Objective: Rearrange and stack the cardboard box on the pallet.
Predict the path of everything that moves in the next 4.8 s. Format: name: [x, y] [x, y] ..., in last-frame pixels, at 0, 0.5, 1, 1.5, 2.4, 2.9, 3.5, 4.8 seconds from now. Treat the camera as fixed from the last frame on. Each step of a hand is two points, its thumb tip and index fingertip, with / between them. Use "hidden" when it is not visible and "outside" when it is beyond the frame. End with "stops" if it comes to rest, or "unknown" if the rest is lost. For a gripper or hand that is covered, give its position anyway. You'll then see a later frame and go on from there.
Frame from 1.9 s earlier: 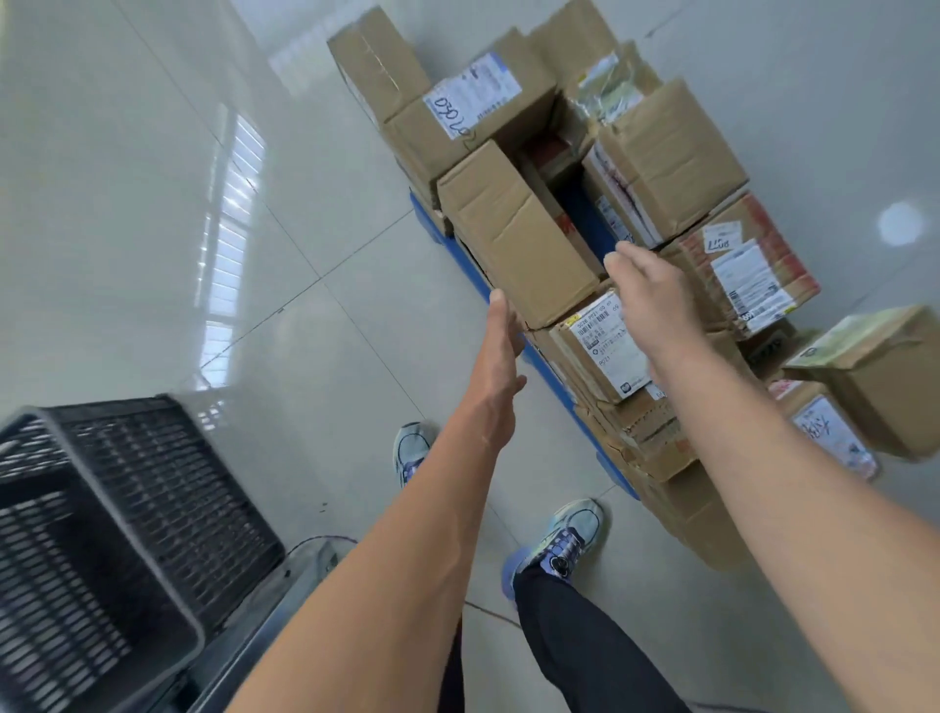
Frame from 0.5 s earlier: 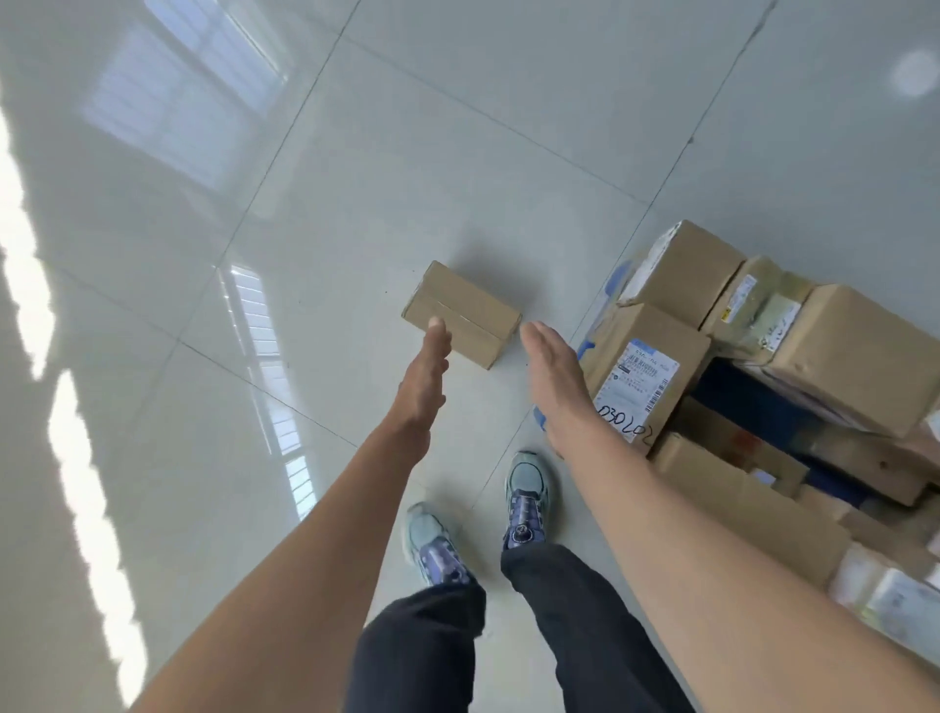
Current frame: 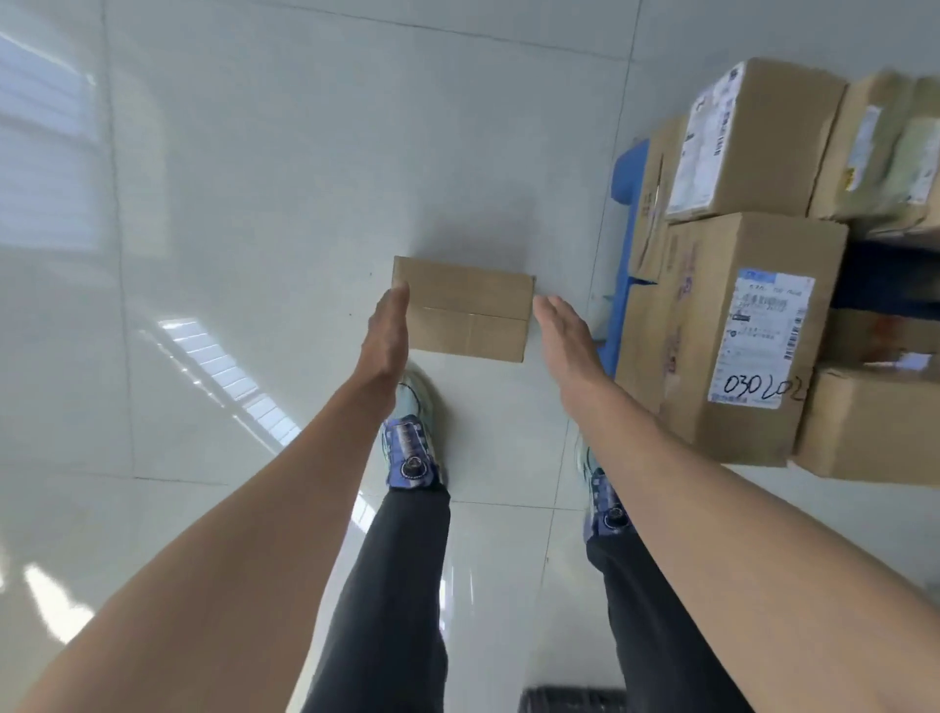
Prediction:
long taped brown cardboard box: [463, 310] [457, 304] [490, 238] outside outside outside outside outside
left hand: [402, 276]/[418, 279] [394, 264]/[409, 282] [341, 178]/[397, 211] outside/[725, 150] outside outside/[879, 59] outside/[838, 46] outside/[845, 82]
right hand: [541, 300]/[547, 306] [525, 289]/[527, 306] [640, 222]/[647, 212] outside outside outside outside outside

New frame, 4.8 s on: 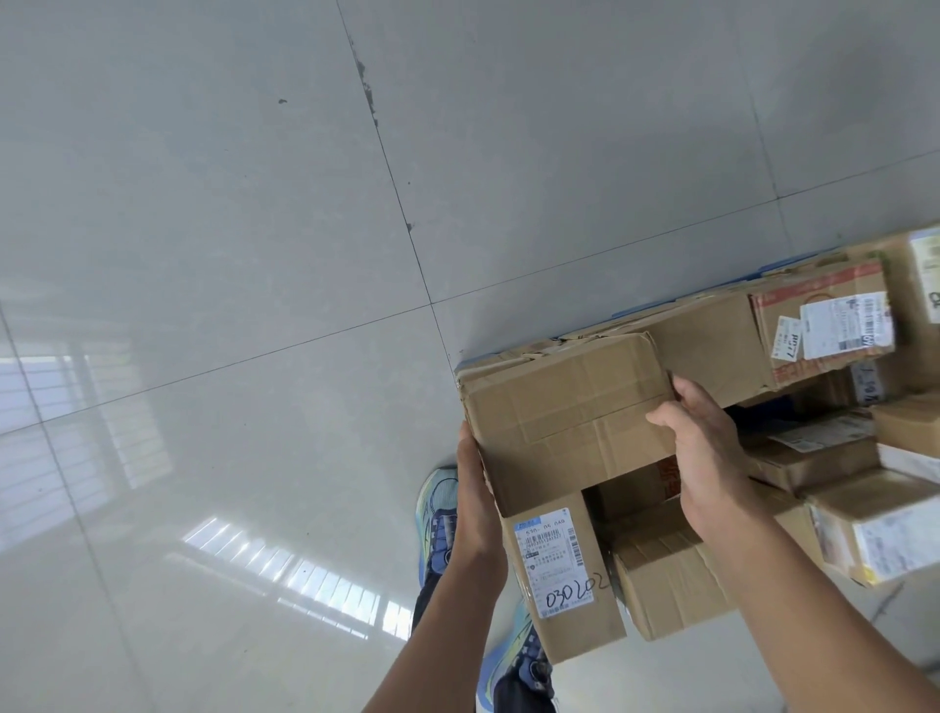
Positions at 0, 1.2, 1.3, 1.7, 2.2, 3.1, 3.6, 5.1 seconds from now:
long taped brown cardboard box: [570, 422] [883, 345] [879, 338] [914, 313] [916, 312] [926, 313] [915, 313] [915, 313]
left hand: [470, 424]/[500, 421] [831, 339]/[768, 342] [838, 334]/[776, 341] [892, 314]/[811, 318] [864, 322]/[807, 324] [878, 315]/[816, 318] outside unknown
right hand: [648, 416]/[654, 378] outside outside outside outside outside outside unknown

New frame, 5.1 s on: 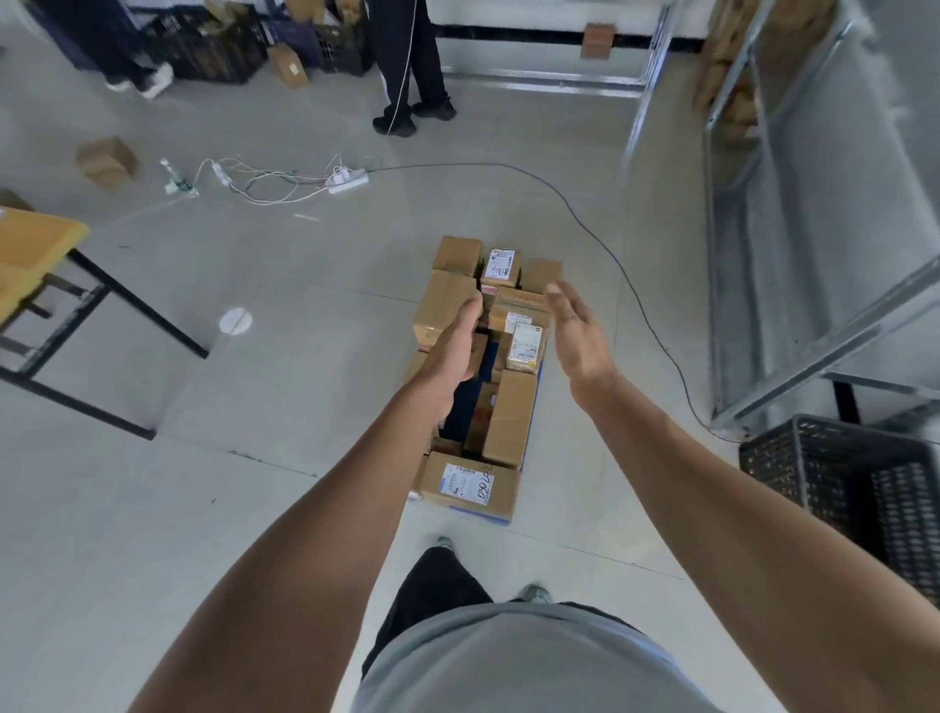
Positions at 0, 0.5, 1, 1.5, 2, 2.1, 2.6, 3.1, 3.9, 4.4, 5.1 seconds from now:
left hand: [478, 293]/[485, 304] [453, 309]/[468, 316] [440, 337]/[459, 352] [481, 343]/[495, 364] [476, 426]/[479, 442] [472, 444]/[475, 457] [467, 481]/[471, 488] [462, 477]/[473, 479] [459, 473]/[468, 473] [452, 468]/[463, 469] [443, 445]/[452, 450]
right hand: [546, 283]/[554, 275] [521, 306]/[536, 295] [514, 358]/[534, 353] [531, 382]/[548, 388] [489, 495]/[500, 509] [479, 516]/[488, 527] [466, 538]/[472, 531] [477, 519]/[476, 501] [468, 512]/[472, 489] [421, 511]/[426, 494] [415, 506]/[416, 498]

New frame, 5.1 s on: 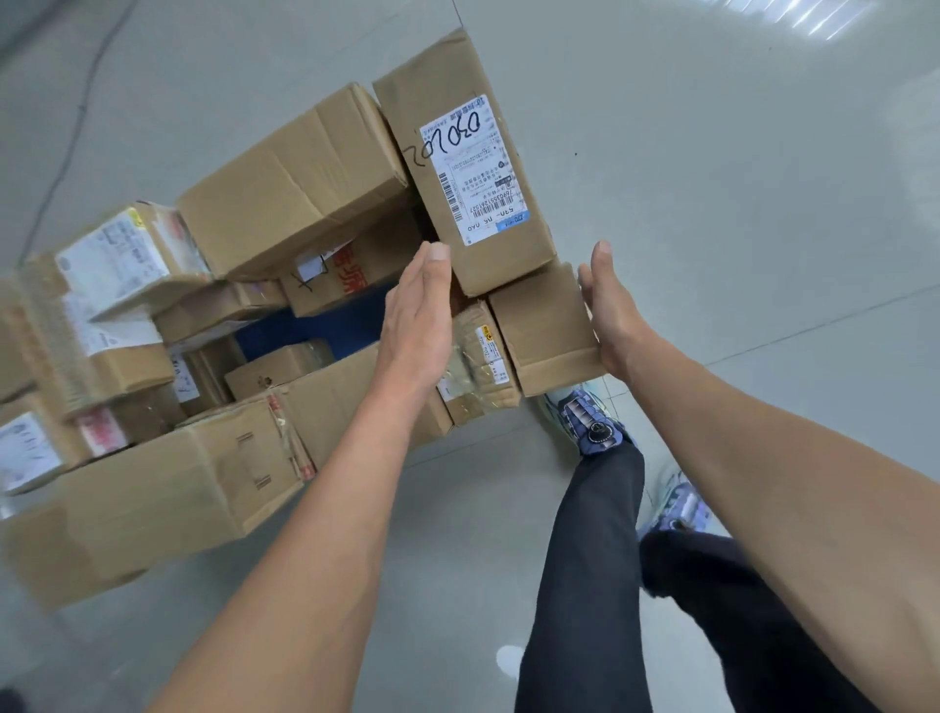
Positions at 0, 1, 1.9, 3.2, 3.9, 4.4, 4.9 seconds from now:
left hand: [435, 243]/[439, 236] [451, 409]/[450, 383] [376, 426]/[388, 435] [336, 433]/[355, 393] [181, 511]/[204, 508] [156, 521]/[197, 487] [110, 534]/[144, 517]
right hand: [600, 240]/[574, 271] [576, 437]/[556, 410] [450, 456]/[436, 423] [428, 490]/[422, 449] [300, 552]/[295, 499] [262, 547]/[261, 492] [245, 568]/[256, 516]

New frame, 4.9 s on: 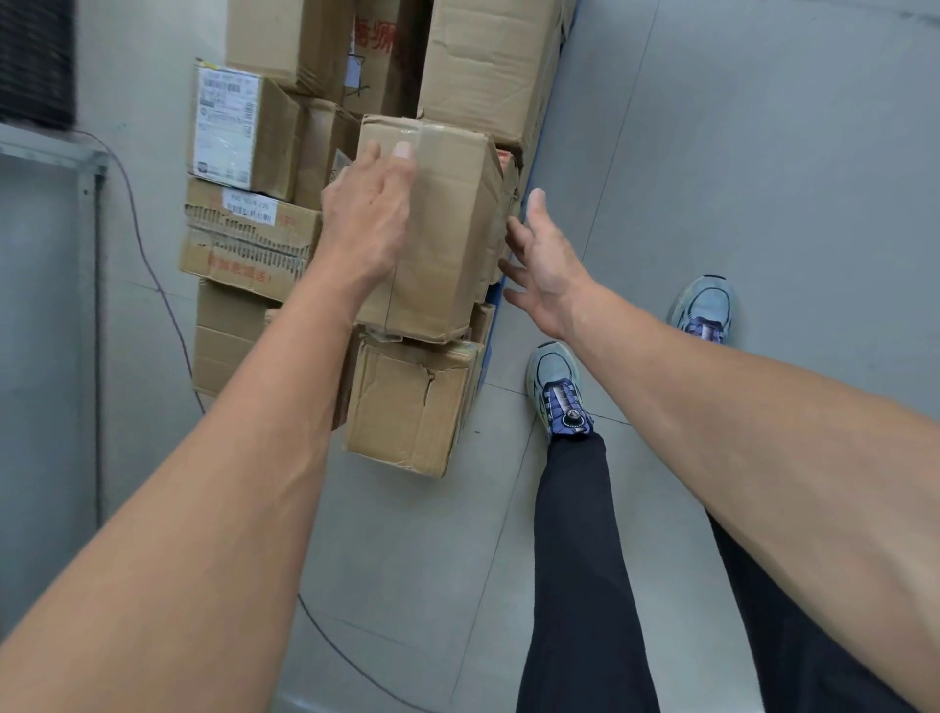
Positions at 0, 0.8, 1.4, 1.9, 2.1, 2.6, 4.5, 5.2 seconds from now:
long taped brown cardboard box: [426, 228] [404, 246] stops
left hand: [395, 162]/[413, 194] [399, 418]/[395, 392] [393, 430]/[414, 416] [392, 427]/[415, 418] [392, 423]/[410, 416] [375, 417]/[395, 405] [274, 402]/[306, 387] [197, 376]/[233, 359]
right hand: [534, 196]/[502, 223] [504, 385]/[472, 383] [498, 375]/[478, 373] [497, 372]/[474, 369] [499, 383]/[473, 377] [510, 430]/[495, 406] [337, 429]/[319, 395] [278, 425]/[289, 391]

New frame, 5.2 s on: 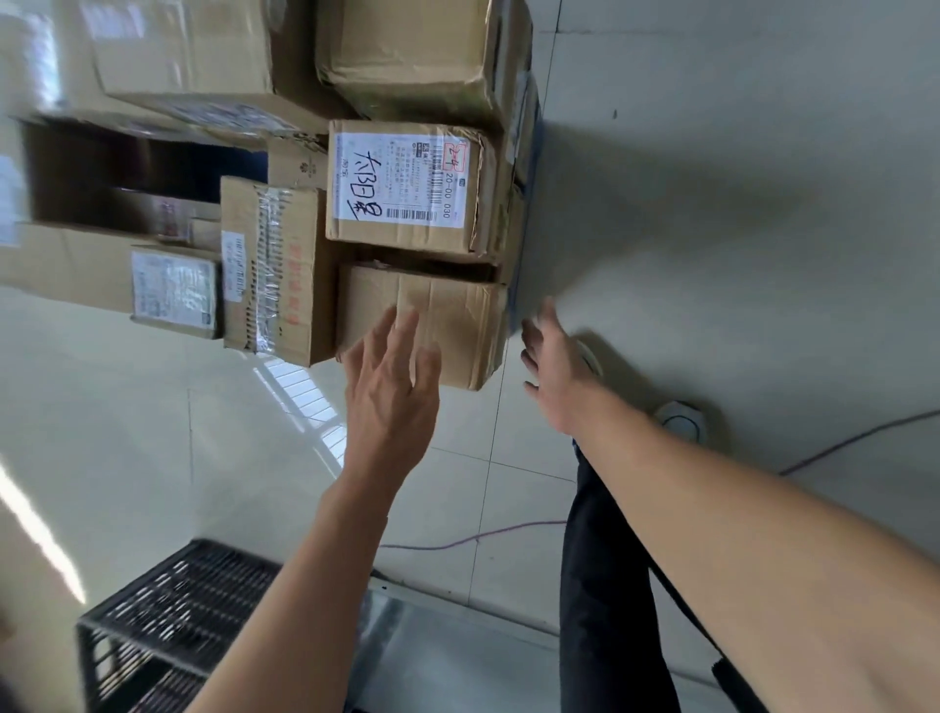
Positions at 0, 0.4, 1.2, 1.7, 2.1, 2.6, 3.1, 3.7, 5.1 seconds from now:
left hand: [423, 343]/[413, 309] [433, 357]/[421, 324] [386, 352]/[380, 312] [314, 322]/[341, 279] [302, 340]/[332, 317] [247, 348]/[294, 323] [262, 342]/[319, 329] [247, 342]/[306, 326] [175, 299]/[224, 284]
right hand: [543, 294]/[522, 315] [520, 296]/[491, 307] [538, 288]/[525, 293] [514, 335]/[512, 326] [492, 417]/[492, 395] [375, 467]/[385, 422] [361, 407]/[373, 369] [346, 391]/[367, 354] [255, 369]/[268, 318]

